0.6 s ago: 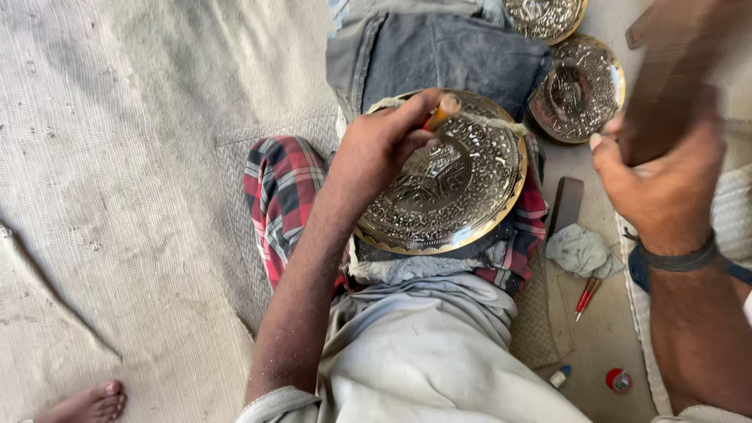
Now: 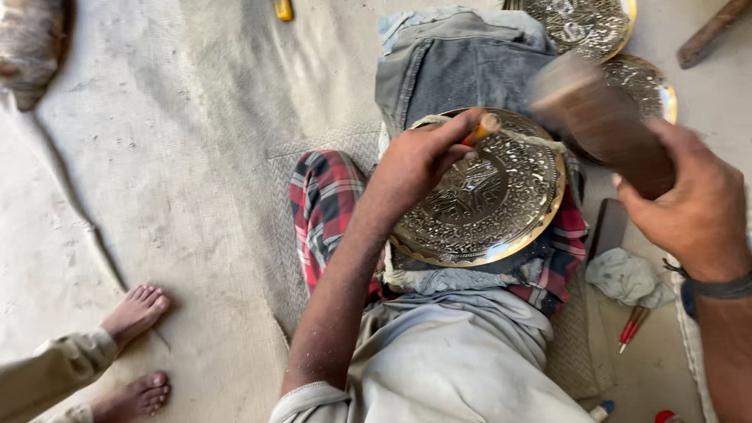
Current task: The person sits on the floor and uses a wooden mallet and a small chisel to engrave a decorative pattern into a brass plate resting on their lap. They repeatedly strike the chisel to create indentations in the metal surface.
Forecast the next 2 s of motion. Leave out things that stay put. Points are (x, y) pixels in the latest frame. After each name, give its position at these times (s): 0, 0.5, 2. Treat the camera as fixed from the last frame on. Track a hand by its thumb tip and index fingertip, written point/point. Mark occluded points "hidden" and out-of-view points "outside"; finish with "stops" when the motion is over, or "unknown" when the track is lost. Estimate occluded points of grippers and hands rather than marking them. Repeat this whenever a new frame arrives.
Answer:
wooden mallet stick: (609, 127) (689, 114) (569, 235)
small orange-handled chisel: (481, 130) (480, 131) (308, 198)
left hand: (473, 149)/(480, 108) (473, 150)/(485, 107) (323, 201)/(303, 191)
right hand: (620, 176)/(655, 132) (613, 173)/(656, 123) (549, 247)/(551, 232)

